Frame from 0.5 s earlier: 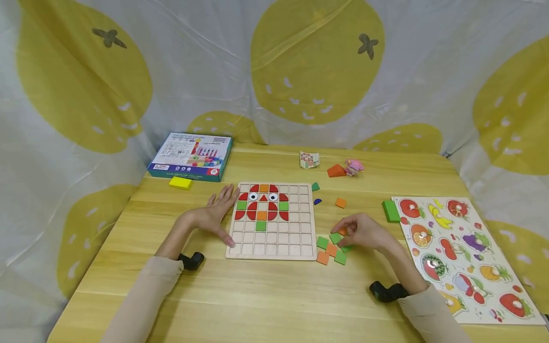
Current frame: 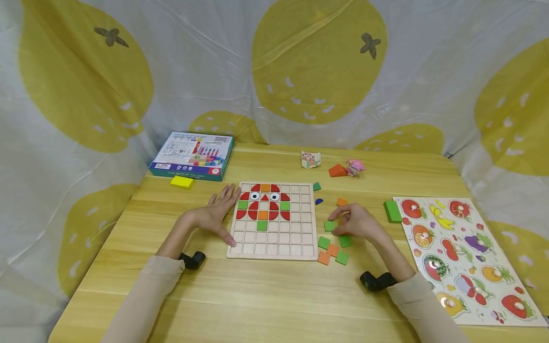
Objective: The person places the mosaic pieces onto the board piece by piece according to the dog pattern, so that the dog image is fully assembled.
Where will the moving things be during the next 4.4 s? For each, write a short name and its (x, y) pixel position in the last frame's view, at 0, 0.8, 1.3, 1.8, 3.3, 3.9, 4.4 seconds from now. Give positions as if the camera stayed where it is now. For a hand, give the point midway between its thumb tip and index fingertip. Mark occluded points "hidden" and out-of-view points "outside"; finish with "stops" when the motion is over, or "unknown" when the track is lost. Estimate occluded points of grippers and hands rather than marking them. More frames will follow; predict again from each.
green square tile: (330, 226) (278, 233) (263, 237) stops
green square tile: (345, 241) (345, 241) (345, 241) (345, 241) (340, 235) (265, 243) (260, 249)
right hand: (326, 228) (276, 235) (259, 240) (255, 238) (333, 238) (259, 249) (252, 252)

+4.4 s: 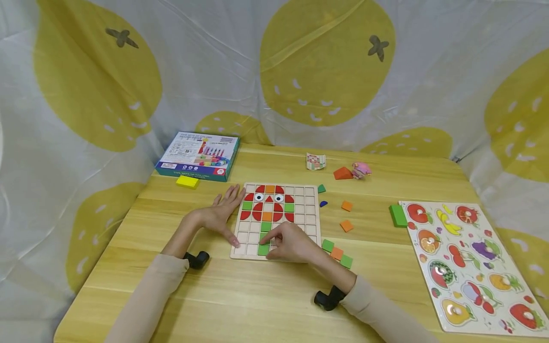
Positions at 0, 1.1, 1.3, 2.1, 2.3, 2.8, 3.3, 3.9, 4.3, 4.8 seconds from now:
orange square tile: (347, 226) (348, 225) (348, 225) (281, 227) stops
orange square tile: (347, 206) (347, 206) (347, 206) (347, 206) (347, 206) (347, 206) (347, 205) (334, 204) (290, 229) (288, 228)
right hand: (256, 253) (341, 228) (342, 228) (276, 230) (274, 229) (274, 228) (340, 205) (329, 209) (288, 232) (284, 229)

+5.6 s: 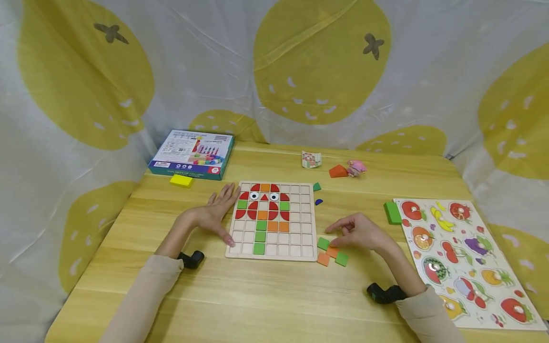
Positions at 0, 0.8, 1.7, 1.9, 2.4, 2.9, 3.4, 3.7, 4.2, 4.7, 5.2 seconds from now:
green square tile: (323, 244) (327, 232) stops
orange square tile: (332, 252) (336, 241) stops
teal quarter-circle tile: (317, 187) (317, 187) (317, 187) (322, 189) (323, 190) (296, 225) stops
right hand: (322, 239) (326, 231) (313, 187) (317, 191) (314, 193) (290, 228) (288, 230) (288, 230) (314, 203) (317, 205) (320, 203)

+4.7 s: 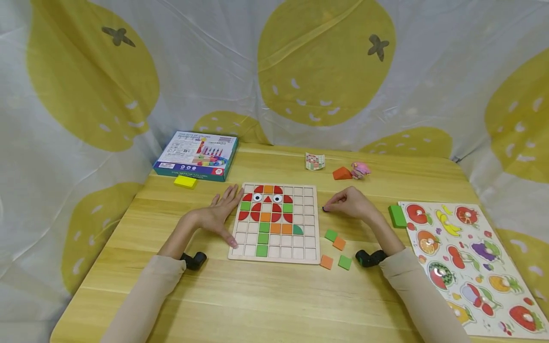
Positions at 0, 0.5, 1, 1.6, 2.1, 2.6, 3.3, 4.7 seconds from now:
orange square tile: (339, 244) (339, 244) (339, 244) (339, 244) (339, 244) (338, 239) (299, 236) (286, 239)
blue semicircle tile: (325, 209) (326, 206) (315, 220) (309, 231) stops
right hand: (320, 207) (323, 206) (312, 222) (304, 232) (323, 227) (334, 241) (297, 238) (321, 264)

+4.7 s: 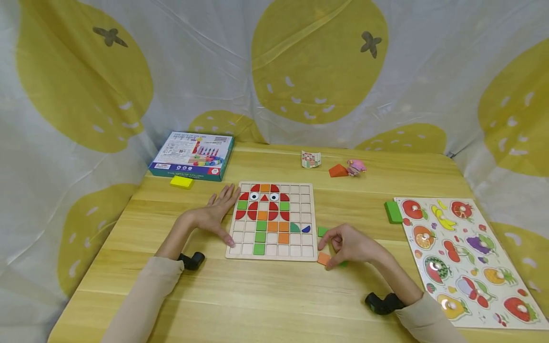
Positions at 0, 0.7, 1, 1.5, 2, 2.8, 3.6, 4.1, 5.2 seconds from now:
green square tile: (323, 232) (323, 232) (323, 232) (323, 232) (323, 232) (323, 232) (321, 231) (321, 228) (295, 239)
orange square tile: (323, 258) (326, 248) (325, 246) (289, 241) (273, 238) stops
right hand: (318, 261) (322, 252) (323, 248) (287, 243) (267, 240) (321, 231) (320, 234) (319, 231) (292, 242)

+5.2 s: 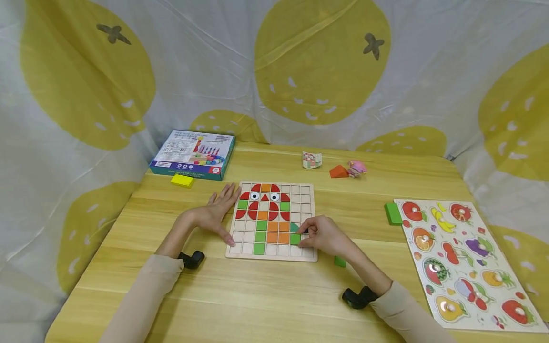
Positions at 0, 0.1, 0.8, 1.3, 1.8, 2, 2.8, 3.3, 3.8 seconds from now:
green square tile: (340, 261) (340, 261) (340, 261) (341, 261) (334, 245) (337, 238) (329, 235) (327, 239) hidden
right hand: (292, 242) (292, 242) (290, 240) (327, 252) (328, 248) (330, 240) (328, 240) (325, 242) unknown

